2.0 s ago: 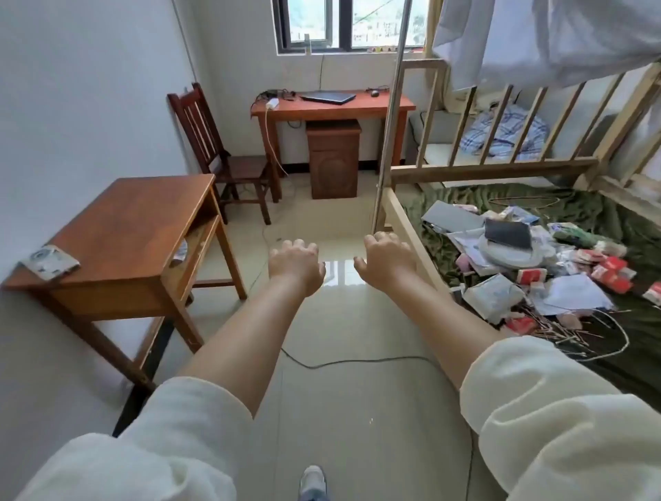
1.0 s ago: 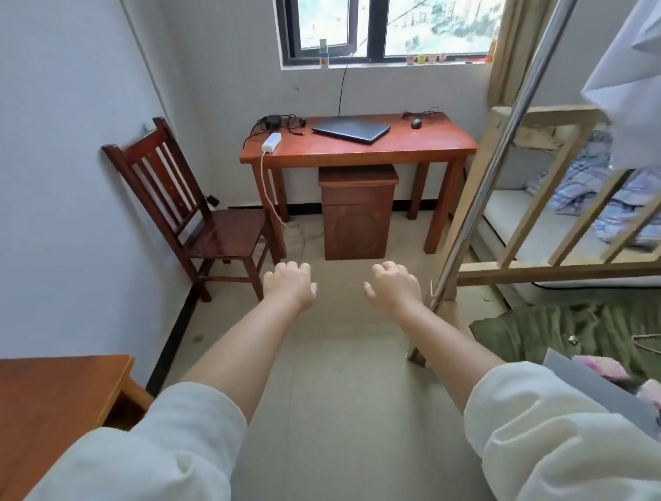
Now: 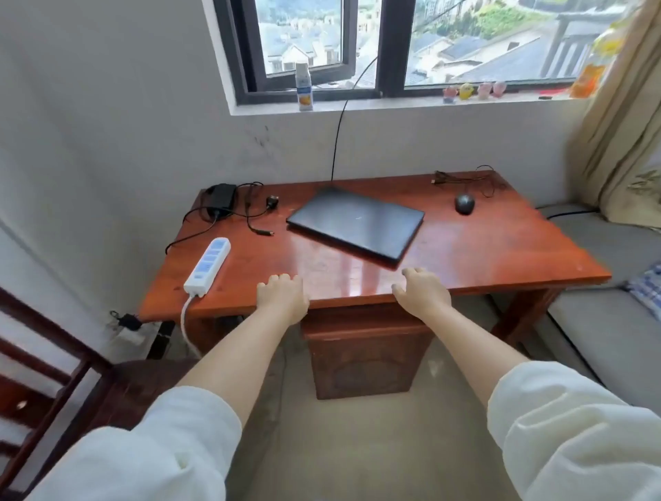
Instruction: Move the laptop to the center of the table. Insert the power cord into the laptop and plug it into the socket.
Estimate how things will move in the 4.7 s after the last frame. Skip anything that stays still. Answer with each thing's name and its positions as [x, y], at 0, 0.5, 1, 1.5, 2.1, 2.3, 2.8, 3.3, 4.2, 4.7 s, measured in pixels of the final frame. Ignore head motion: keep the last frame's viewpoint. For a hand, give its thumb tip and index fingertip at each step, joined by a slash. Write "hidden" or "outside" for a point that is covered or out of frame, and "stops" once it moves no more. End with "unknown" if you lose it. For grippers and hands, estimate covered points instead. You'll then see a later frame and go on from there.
black Dell laptop: [356, 222] [356, 222] [356, 222] [364, 225] [366, 234] stops
black charger cable with barrel connector: [262, 232] [262, 232] [262, 232] [262, 232] [262, 232] [262, 232] [262, 232] [265, 232] [298, 222] [300, 220]
left hand: [303, 291]/[293, 285] [312, 215]/[305, 214] [318, 212]/[297, 214] [320, 227]/[300, 232] [322, 245]/[302, 253] [323, 244]/[301, 252] [275, 241]/[258, 238] [257, 231]/[259, 227] [293, 219]/[294, 222] [295, 216]/[293, 221]
right hand: [397, 282]/[405, 275] [393, 231]/[404, 233] [388, 233]/[414, 233] [401, 226]/[423, 221] [404, 233]/[422, 224] [405, 232]/[422, 224] [327, 225]/[333, 222] [309, 221]/[314, 217] [308, 221]/[321, 219] [307, 219]/[320, 223]

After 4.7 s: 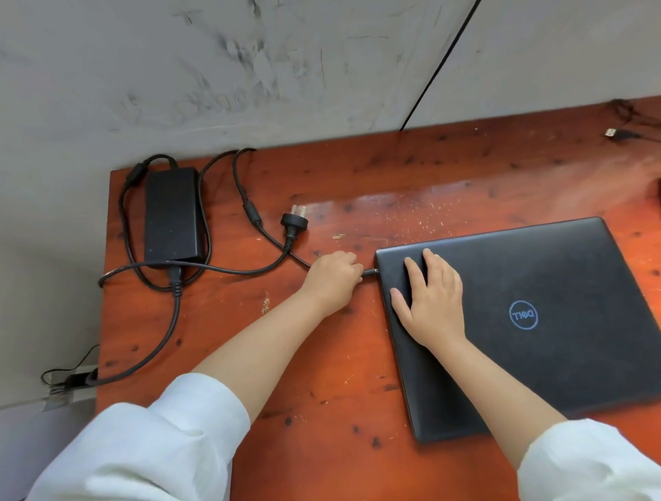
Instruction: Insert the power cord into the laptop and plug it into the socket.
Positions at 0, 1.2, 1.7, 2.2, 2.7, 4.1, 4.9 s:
black power cord with three-pin plug: [294, 222] [285, 248] [178, 417] [151, 441] [188, 404] [198, 402] [201, 397]
left hand: [359, 269]/[350, 269] [275, 263]/[264, 253] [171, 440]/[161, 402] [136, 453]/[136, 425] [173, 406]/[175, 382] [195, 392]/[182, 388] [196, 393]/[184, 383]
right hand: [395, 291]/[410, 277] [397, 288]/[413, 261] [375, 343]/[384, 315] [308, 460]/[324, 417] stops

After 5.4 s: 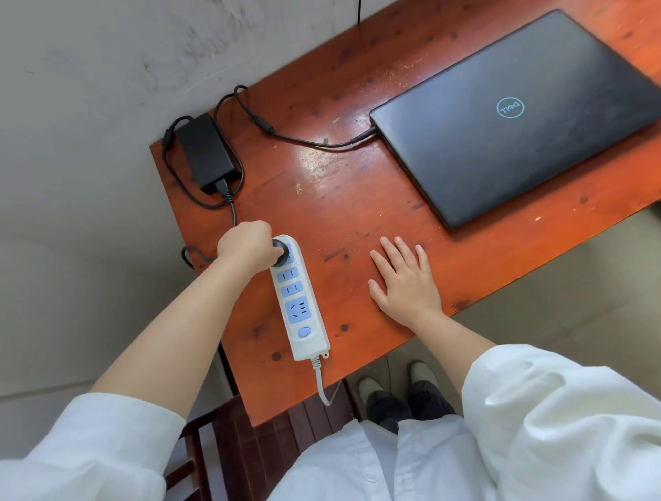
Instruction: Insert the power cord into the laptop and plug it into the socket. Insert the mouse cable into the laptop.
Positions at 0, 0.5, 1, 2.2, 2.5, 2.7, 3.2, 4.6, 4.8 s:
mouse cable with USB plug: outside outside outside outside outside outside outside [574, 37] [572, 34]
left hand: [271, 243]/[263, 249] [278, 247]/[270, 251] [273, 247]/[270, 252] outside outside outside [553, 50]/[513, 50] [560, 54]/[528, 55] [560, 53]/[529, 54]
right hand: [369, 278]/[373, 247] [369, 279]/[372, 248] [370, 279]/[372, 248] outside outside outside outside [586, 23]/[569, 36] [581, 22]/[569, 24]

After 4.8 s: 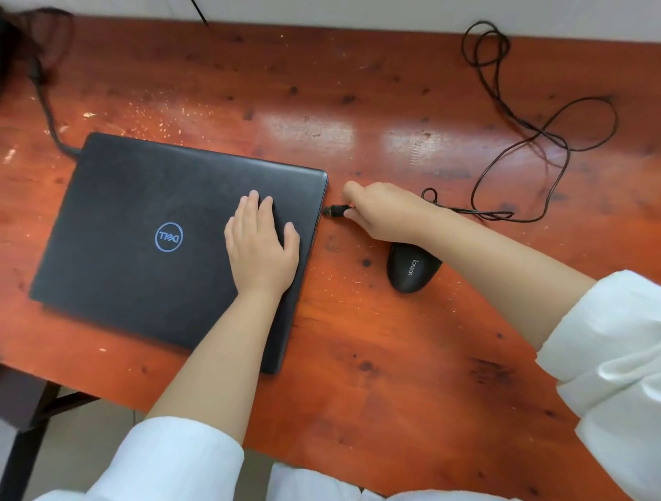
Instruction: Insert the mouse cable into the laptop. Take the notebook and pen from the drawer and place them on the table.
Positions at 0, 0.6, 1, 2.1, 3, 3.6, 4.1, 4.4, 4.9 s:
black wired mouse: [414, 262] [414, 262] [414, 262] [408, 256] [350, 321] [340, 349] stops
wooden drawer: hidden hidden hidden hidden hidden [219, 370] [219, 370] [219, 370] [230, 359]
left hand: [283, 222]/[263, 197] [282, 223]/[263, 198] [283, 223]/[263, 198] [283, 223]/[264, 198] [225, 298]/[231, 264] [80, 459]/[90, 426] [136, 391]/[126, 366] [174, 362]/[152, 339] [175, 345]/[147, 326]
right hand: [344, 207]/[349, 197] [341, 208]/[356, 205] [336, 213]/[351, 208] [368, 277]/[404, 236] [323, 332]/[352, 300] outside/[190, 489] [244, 423]/[269, 413] [280, 400]/[308, 396] [281, 376]/[310, 374]

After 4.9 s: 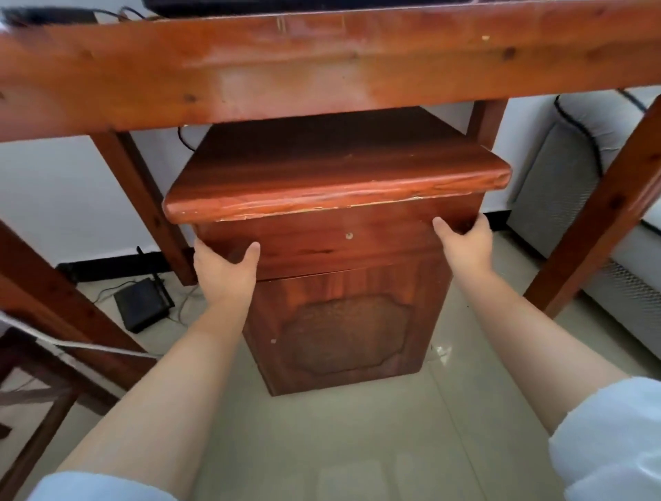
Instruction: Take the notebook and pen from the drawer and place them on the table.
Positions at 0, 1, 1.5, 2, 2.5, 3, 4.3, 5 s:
wooden drawer: [349, 238] [350, 283] [355, 295] [352, 296] [355, 294] [355, 294] [348, 305] [344, 299]
gray ring-bound notebook: hidden [358, 299] [358, 299] [358, 299] [355, 292] [354, 289] [315, 174] [305, 174]
clear pen with black cap: hidden [341, 322] [341, 322] [341, 322] [384, 280] [428, 279] outside [328, 483]
left hand: [257, 241]/[204, 231] [263, 358]/[257, 317] [283, 416]/[283, 396] [301, 373]/[298, 360] [302, 320]/[285, 307] [320, 302]/[297, 306] [275, 213]/[253, 178] [274, 212]/[264, 173]
right hand: [434, 216]/[463, 211] [417, 335]/[458, 287] [419, 399]/[435, 378] [384, 346]/[388, 326] [402, 291]/[412, 274] [392, 293]/[417, 292] [388, 395]/[406, 403] [388, 411]/[375, 365]

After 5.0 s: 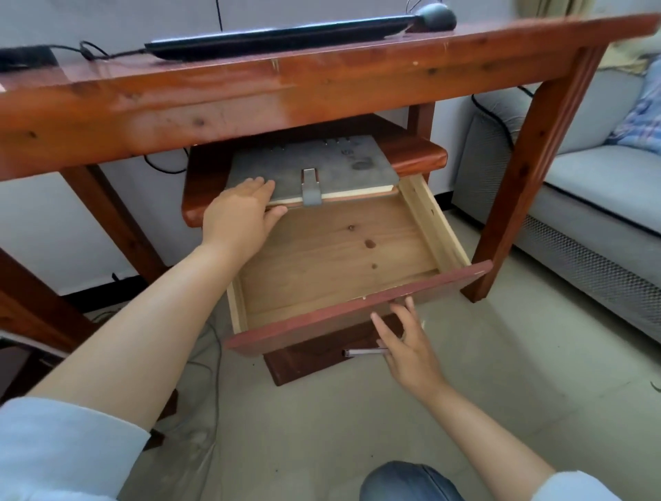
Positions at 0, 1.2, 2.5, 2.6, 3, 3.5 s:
wooden drawer: [341, 269] [328, 227] hidden hidden hidden hidden
gray ring-bound notebook: [310, 170] [309, 166] hidden hidden hidden outside
clear pen with black cap: [372, 351] [300, 235] hidden hidden hidden outside
left hand: [282, 204]/[267, 176] [282, 197]/[262, 167] [41, 53]/[65, 138] outside outside outside
right hand: [388, 348]/[373, 315] [319, 257]/[323, 220] outside outside outside [90, 41]/[111, 57]

